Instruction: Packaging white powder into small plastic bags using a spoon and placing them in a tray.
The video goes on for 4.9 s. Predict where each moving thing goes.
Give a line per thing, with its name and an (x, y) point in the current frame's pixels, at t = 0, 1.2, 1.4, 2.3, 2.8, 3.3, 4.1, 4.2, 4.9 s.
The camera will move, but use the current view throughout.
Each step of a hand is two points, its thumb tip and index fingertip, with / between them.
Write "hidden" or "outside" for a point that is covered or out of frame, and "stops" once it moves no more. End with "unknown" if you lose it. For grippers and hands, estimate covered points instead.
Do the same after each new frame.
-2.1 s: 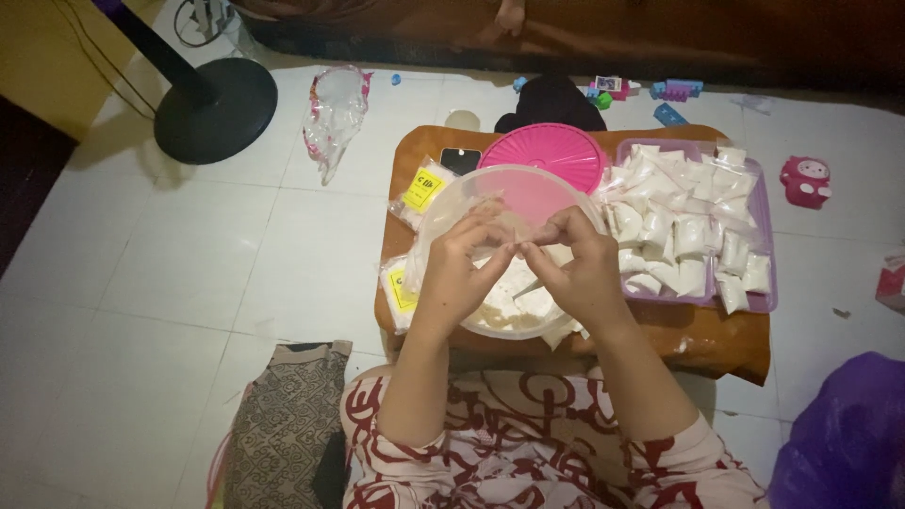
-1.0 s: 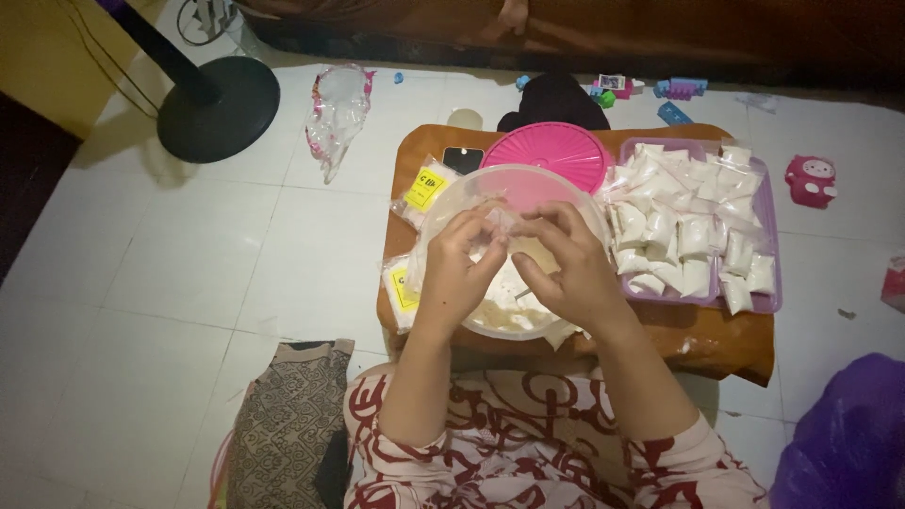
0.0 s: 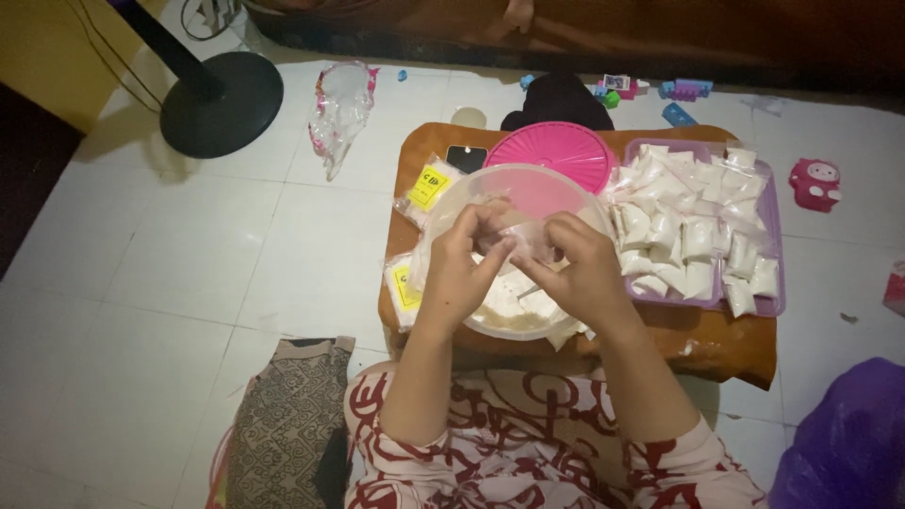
left hand: (520, 241)/(505, 225) (497, 216)/(509, 202) (535, 250)/(505, 189) (531, 266)/(527, 217) (533, 266)/(530, 223) (523, 261)/(522, 224) (533, 268)/(515, 206) (534, 276)/(520, 218) (532, 260)/(512, 224)
right hand: (517, 253)/(549, 263) (547, 222)/(551, 237) (531, 232)/(540, 240) (522, 240)/(531, 247) (512, 261)/(516, 251) (518, 248)/(546, 257) (521, 245)/(524, 248) (523, 245)/(519, 253) (544, 227)/(519, 251)

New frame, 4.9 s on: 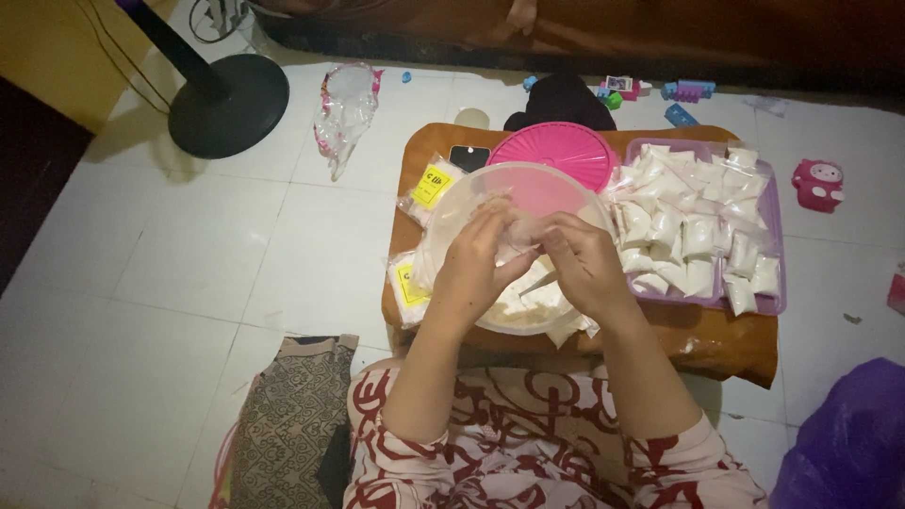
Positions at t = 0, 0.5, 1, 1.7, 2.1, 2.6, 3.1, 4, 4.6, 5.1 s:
small clear plastic bag: (516, 236) (494, 222) (478, 219) (478, 220) (483, 217) (480, 217) (494, 222) (505, 237) stops
metal spoon: (543, 281) (543, 281) (518, 273) (511, 236) (498, 253) (503, 234) (590, 181) (609, 186) (596, 192) (551, 214)
left hand: (535, 256)/(516, 221) (522, 229)/(493, 219) (504, 220)/(479, 220) (506, 219)/(479, 219) (510, 223)/(480, 222) (511, 220)/(481, 217) (529, 232)/(502, 210) (537, 245)/(509, 224) (529, 251)/(509, 215) (534, 275)/(515, 226)
right hand: (548, 223)/(522, 248) (545, 240)/(544, 218) (532, 268)/(528, 265) (530, 227)/(538, 220) (519, 239)/(518, 232) (525, 208)/(531, 222) (639, 165)/(628, 188) (672, 163)/(660, 182) (665, 176)/(672, 185) (594, 226)/(596, 243)

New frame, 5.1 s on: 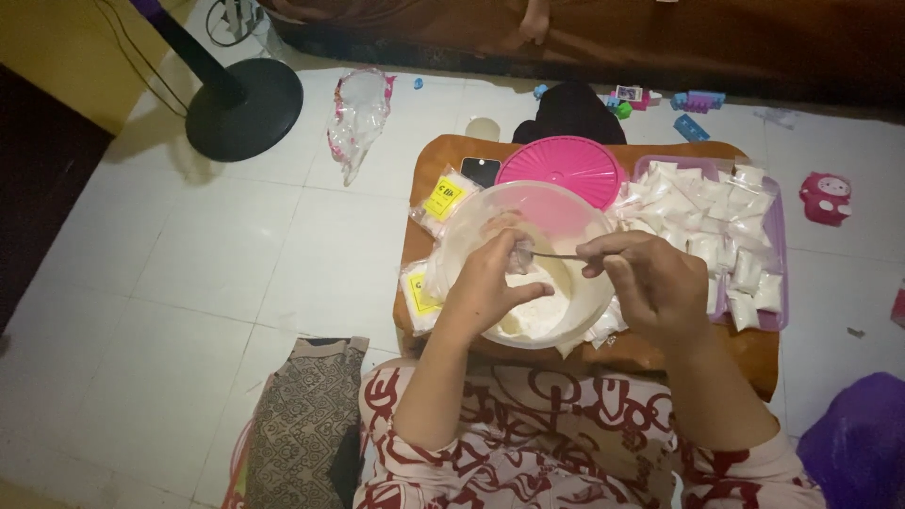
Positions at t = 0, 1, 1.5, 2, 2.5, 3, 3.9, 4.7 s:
small clear plastic bag: (519, 256) (522, 251) (517, 250) (496, 242) (489, 242) (497, 243) (525, 257) (508, 245)
metal spoon: (573, 256) (567, 275) (565, 264) (580, 227) (514, 292) (570, 227) (642, 219) (606, 241)
left hand: (546, 293)/(528, 243) (550, 257)/(526, 234) (549, 263)/(526, 235) (531, 245)/(508, 224) (527, 244)/(501, 226) (533, 246)/(506, 223) (544, 276)/(519, 239) (539, 249)/(520, 225)
right hand: (609, 251)/(612, 267) (565, 285)/(589, 297) (570, 261)/(579, 263) (594, 213)/(588, 206) (512, 273)/(516, 279) (590, 202)/(580, 191) (702, 189)/(693, 190) (670, 254)/(651, 257)

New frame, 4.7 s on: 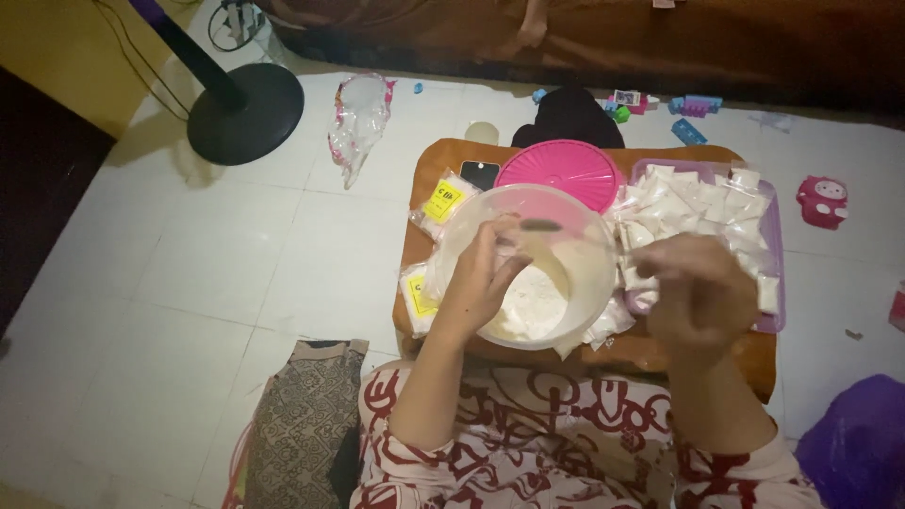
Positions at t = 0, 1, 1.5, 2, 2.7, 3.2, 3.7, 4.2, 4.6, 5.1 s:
metal spoon: (601, 243) (539, 248) (619, 220) (630, 220) (556, 257) (558, 267) (616, 230) (525, 297) (563, 240) (642, 209)
left hand: (535, 251)/(517, 228) (534, 257)/(510, 225) (537, 255)/(513, 238) (542, 273)/(519, 230) (543, 267)/(518, 242) (537, 263)/(518, 230) (522, 253)/(510, 223) (529, 245)/(505, 235) (526, 246)/(501, 236) (539, 267)/(518, 225)
right hand: (663, 256)/(645, 259) (558, 214)/(549, 219) (665, 184)/(646, 200) (695, 183)/(679, 189) (582, 242)/(566, 250) (587, 274)/(568, 277) (700, 233)/(684, 234) (520, 270)/(521, 283) (598, 192)/(586, 202) (710, 173)/(698, 181)

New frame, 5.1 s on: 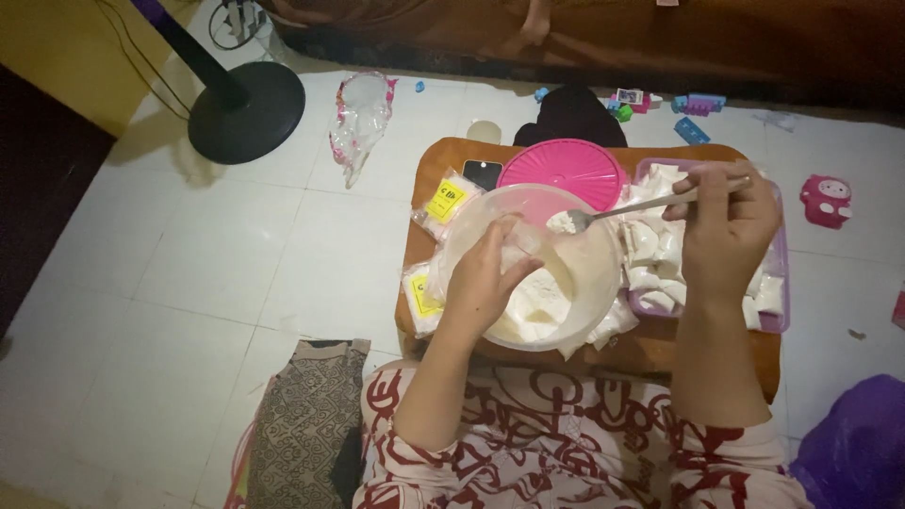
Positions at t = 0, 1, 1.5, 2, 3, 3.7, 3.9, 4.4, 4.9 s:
small clear plastic bag: (518, 246) (514, 252) (493, 239) (496, 244) (518, 255) (517, 259) (515, 257) (510, 250) (504, 239)
metal spoon: (643, 205) (566, 257) (574, 229) (529, 292) (638, 215) (567, 249) (565, 260) (592, 250) (536, 259)
left hand: (540, 264)/(519, 221) (544, 252)/(519, 234) (516, 237)/(496, 231) (531, 244)/(501, 236) (545, 276)/(517, 250) (557, 272)/(522, 246) (555, 264)/(522, 238) (545, 255)/(523, 233) (539, 245)/(514, 234)
right hand: (712, 168)/(700, 176) (583, 252)/(575, 256) (594, 210)/(584, 205) (519, 260)/(522, 273) (711, 179)/(696, 179) (599, 226)/(587, 228) (590, 257)/(579, 256) (653, 263)/(631, 265) (539, 230)/(539, 227)

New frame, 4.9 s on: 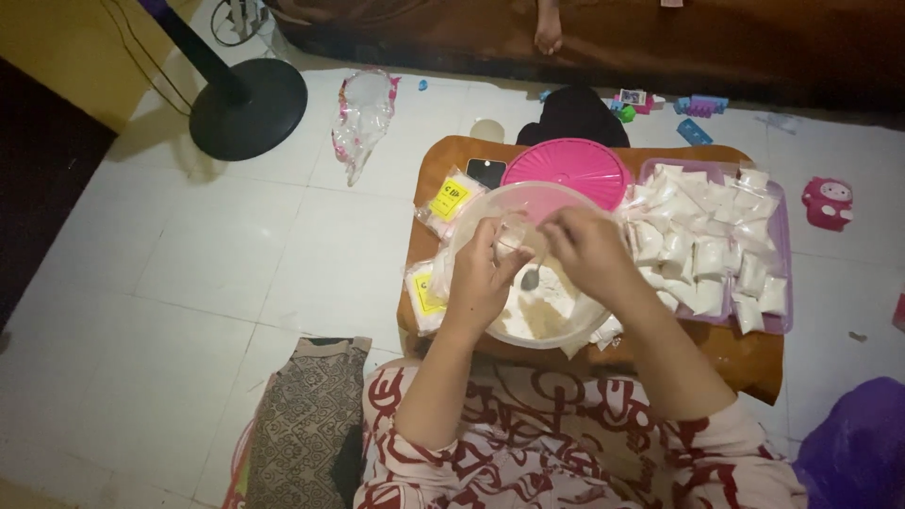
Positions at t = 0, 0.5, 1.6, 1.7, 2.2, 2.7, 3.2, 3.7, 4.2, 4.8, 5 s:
small clear plastic bag: (511, 238) (506, 241) (525, 251) (524, 252) (517, 249) (507, 245) (496, 241) (502, 241) (517, 245) stops
metal spoon: (542, 259) (526, 293) (636, 215) (622, 223) (566, 265) (629, 210) (514, 288) (567, 224) (652, 199) (565, 256) (565, 264)
left hand: (545, 244)/(519, 233) (539, 251)/(516, 234) (551, 268)/(525, 226) (550, 270)/(525, 225) (555, 257)/(528, 233) (536, 243)/(519, 226) (532, 236)/(509, 224) (532, 249)/(501, 224) (542, 259)/(522, 224) (551, 258)/(522, 233) (549, 254)/(523, 236)
right hand: (544, 230)/(544, 226) (518, 259)/(523, 271) (708, 182)/(688, 184) (686, 193)/(670, 193) (587, 266)/(577, 267) (702, 217)/(672, 214) (517, 268)/(516, 276) (604, 193)/(595, 192) (729, 172)/(717, 169) (584, 253)/(570, 248) (597, 268)/(577, 263)

